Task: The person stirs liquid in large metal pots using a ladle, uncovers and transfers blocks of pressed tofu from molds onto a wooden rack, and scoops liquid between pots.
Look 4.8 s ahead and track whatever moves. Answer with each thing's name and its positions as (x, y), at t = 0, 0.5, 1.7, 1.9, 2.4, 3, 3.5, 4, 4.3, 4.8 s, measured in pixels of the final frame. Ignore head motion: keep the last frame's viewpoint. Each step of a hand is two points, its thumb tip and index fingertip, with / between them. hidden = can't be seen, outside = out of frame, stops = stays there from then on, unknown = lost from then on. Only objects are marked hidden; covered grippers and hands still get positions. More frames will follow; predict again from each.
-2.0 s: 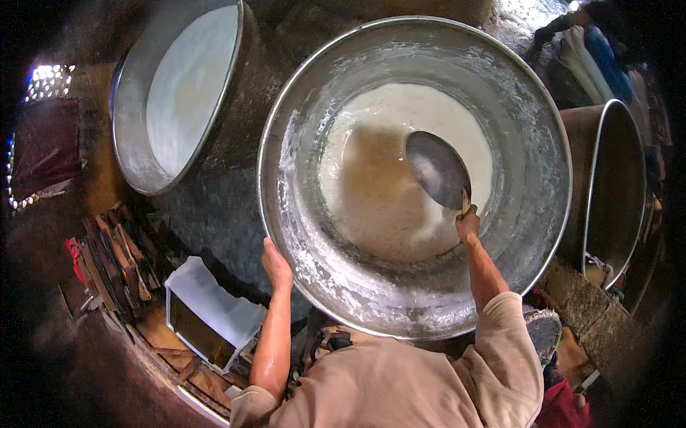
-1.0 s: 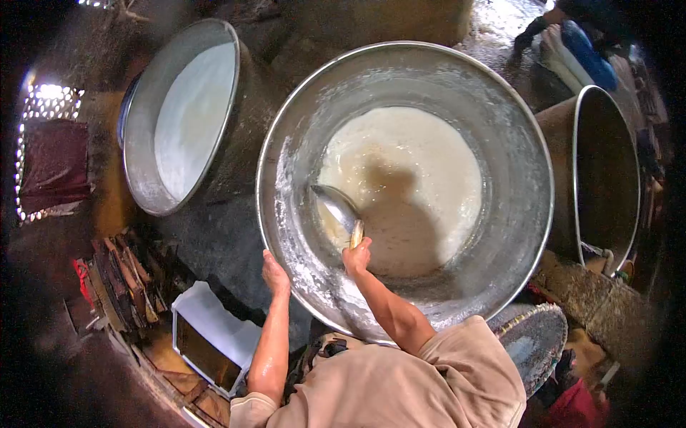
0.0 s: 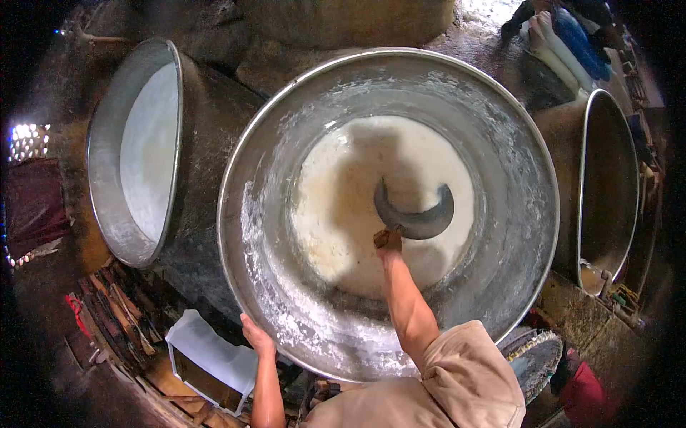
metal ladle with wooden handle: (413, 219) (429, 174) (386, 178) (373, 166) (412, 184) (399, 266) (417, 218) (439, 195) (430, 225) (463, 207)
right hand: (395, 225)/(391, 233) (411, 165)/(410, 169) (385, 208)/(384, 212) (371, 193)/(371, 196) (403, 214)/(404, 217) (386, 292)/(386, 296) (417, 236)/(412, 241) (449, 210)/(449, 208) (456, 248)/(457, 240) (489, 249)/(494, 240)

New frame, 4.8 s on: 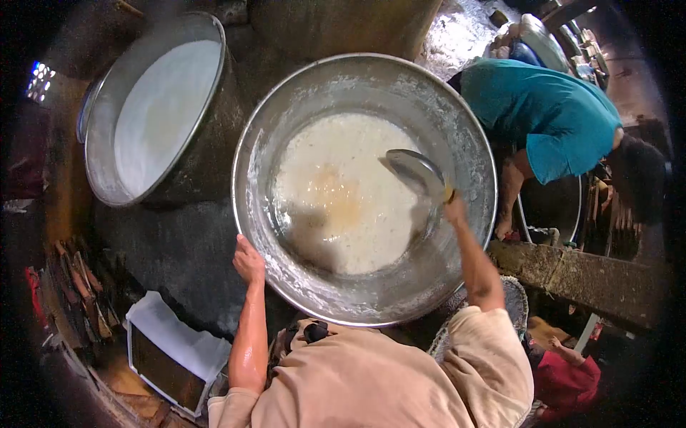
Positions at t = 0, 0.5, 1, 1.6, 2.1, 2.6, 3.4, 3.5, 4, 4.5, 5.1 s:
metal ladle with wooden handle: (420, 173) (393, 187) (378, 232) (339, 192) (238, 241) (255, 258) stops
round woven sieve: (504, 312) (504, 312) (504, 312) (504, 312) (504, 312) (504, 312) (478, 353) (465, 362) (433, 267) (368, 188) (357, 192)
left hand: (241, 236)/(245, 243) (240, 235)/(243, 247) (239, 234)/(244, 242) (230, 282)/(234, 280) (239, 370)/(239, 372) (216, 337)/(217, 336) (215, 300)/(218, 301) (211, 310)/(214, 313) (220, 313)/(223, 310) (222, 352)/(225, 351) (215, 352)/(218, 352)
right hand: (444, 197)/(447, 192) (420, 176)/(417, 174) (400, 221)/(393, 216) (395, 260)/(403, 236) (255, 268)/(232, 260) (262, 325)/(263, 315) (454, 414)/(455, 409) (430, 421)/(431, 419) (420, 349)/(435, 341) (389, 246)/(389, 241) (378, 250)/(377, 248)

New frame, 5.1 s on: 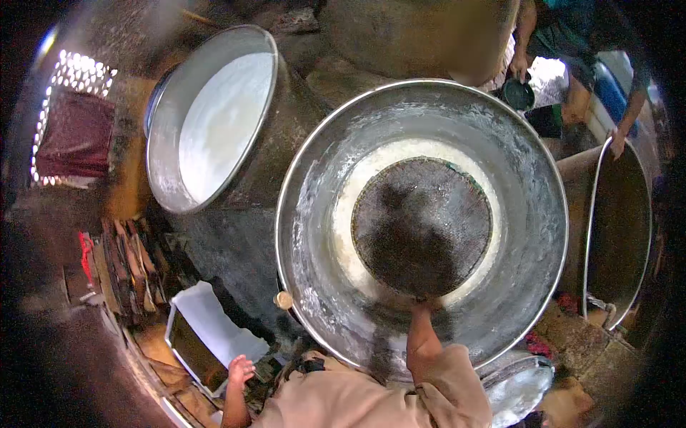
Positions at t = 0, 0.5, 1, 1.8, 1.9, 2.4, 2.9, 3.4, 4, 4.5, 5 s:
round woven sieve: (421, 227) (347, 276) hidden hidden hidden hidden hidden hidden hidden hidden hidden
white cloth: (218, 324) (218, 324) (218, 324) (218, 324) (218, 324) (230, 366) (230, 370) (229, 363) (231, 372) (219, 359) (215, 361)
square woven bamboo mat: (196, 355) (196, 355) (196, 355) (196, 355) (196, 355) (196, 355) (196, 355) (196, 355) (191, 347) (175, 342) (168, 339)
dark wooden tofu mold: hidden hidden hidden hidden hidden (224, 400) (224, 400) (200, 368) (198, 349) (187, 341) (183, 338)
left hand: (239, 358)/(244, 358) (256, 372)/(260, 371) (263, 371)/(267, 370) (246, 353)/(248, 354) (246, 353)/(248, 353) (237, 370)/(241, 369) (236, 380)/(237, 377) (204, 361)/(209, 362) (221, 377)/(230, 378) (208, 362)/(217, 362) (168, 325)/(169, 336)
right hand: (430, 293)/(430, 290) (351, 176)/(349, 175) (208, 275)/(211, 275) (175, 356)/(178, 354) (182, 363)/(184, 361) (213, 397)/(213, 398) (217, 399)/(219, 399) (179, 355)/(177, 356) (176, 299)/(180, 294) (162, 289)/(166, 285) (164, 291)/(168, 288)

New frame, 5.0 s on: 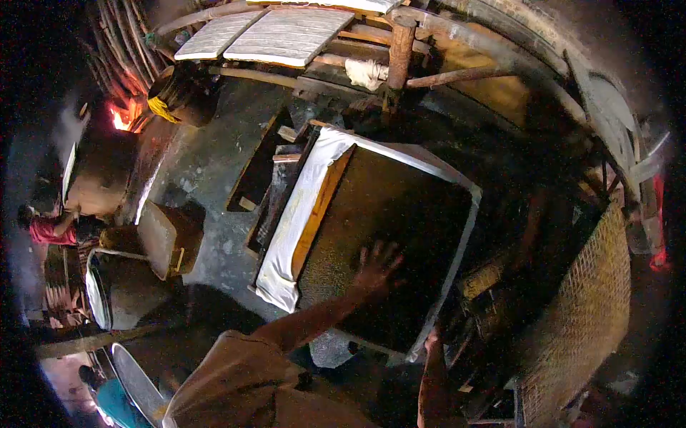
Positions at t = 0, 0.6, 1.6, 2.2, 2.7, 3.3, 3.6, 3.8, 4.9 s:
white cloth: (302, 209) (273, 237) (269, 293) (286, 319) (346, 175) stops
dark wooden tofu mold: (370, 241) (358, 259) (283, 229) (307, 236) (307, 236) (314, 221) (315, 221) (312, 221) hidden
left hand: (395, 280)/(392, 249) (419, 305)/(413, 268) (264, 310)/(277, 306) (284, 334)/(285, 321) (255, 317)/(259, 316) (247, 250)/(249, 250) (248, 239)/(250, 241) (240, 236)/(246, 235) outside/(455, 421)
right hand: (438, 321)/(436, 318) (445, 349)/(443, 340) (245, 312)/(250, 295) (322, 340)/(326, 332) (333, 271)/(334, 262) (390, 155)/(406, 150) (412, 211)/(425, 211) (408, 209)/(425, 206) unknown

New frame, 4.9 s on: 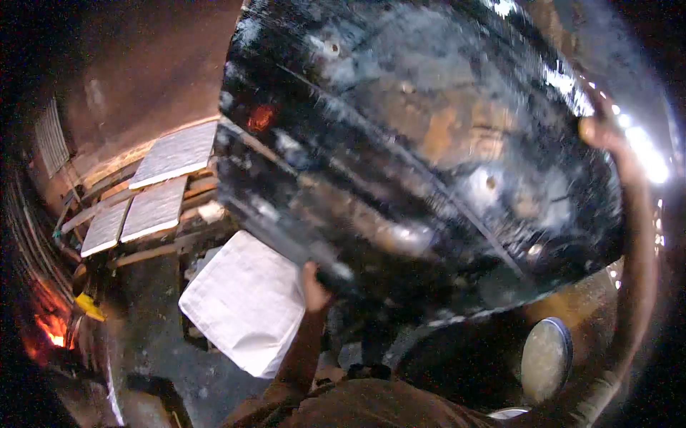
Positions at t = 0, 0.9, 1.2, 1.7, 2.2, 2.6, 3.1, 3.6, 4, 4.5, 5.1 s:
white cloth: (244, 302) (244, 302) (244, 302) (244, 302) (244, 302) (268, 308) (248, 305) (287, 229) (321, 200) (283, 241) (283, 241)
dark wooden tofu mold: (423, 160) (414, 196) (417, 190) (404, 173) stops
left hand: (309, 259)/(320, 251) (398, 238)/(376, 219) (398, 221)/(384, 207) (250, 397)/(249, 396) (254, 381)/(254, 379) (236, 370)/(241, 369) (246, 375)/(246, 375) (315, 266)/(318, 259) (338, 225)/(344, 220) (355, 309)/(354, 299) (233, 372)/(240, 368)
right hand: (580, 121)/(574, 81) (451, 257)/(474, 246) (436, 255)/(456, 245) (370, 340)/(372, 341) (173, 296)/(171, 294) (181, 318)/(182, 320) (165, 274)/(164, 273) (254, 163)/(252, 166) (293, 113)/(292, 115) (297, 240)/(301, 240) (317, 279)/(322, 274)

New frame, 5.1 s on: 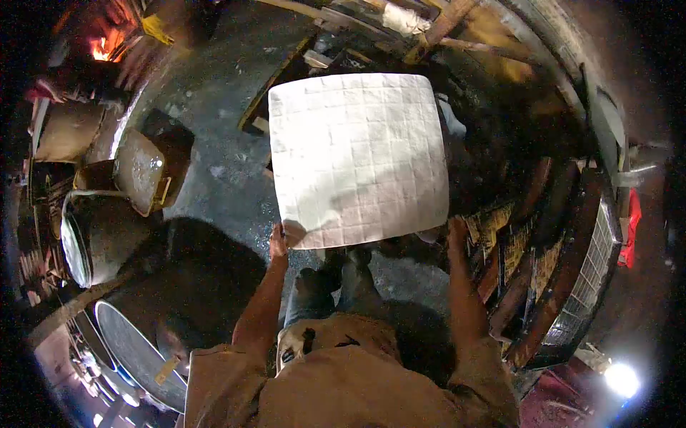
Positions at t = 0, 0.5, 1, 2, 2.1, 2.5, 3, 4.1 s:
square slab of pressed tofu: (359, 160) (362, 147) (361, 140) (149, 95) (120, 86) (116, 9) hidden outside
left hand: (275, 225)/(286, 222) (280, 217)/(282, 218) (296, 150)/(291, 148) (147, 90)/(159, 83) (116, 88)/(132, 76) (106, 9)/(113, 7) unknown
right hand: (450, 220)/(455, 216) (447, 198)/(448, 195) (429, 143)/(435, 142) (268, 71)/(284, 67) (228, 47)/(247, 45) outside outside outside

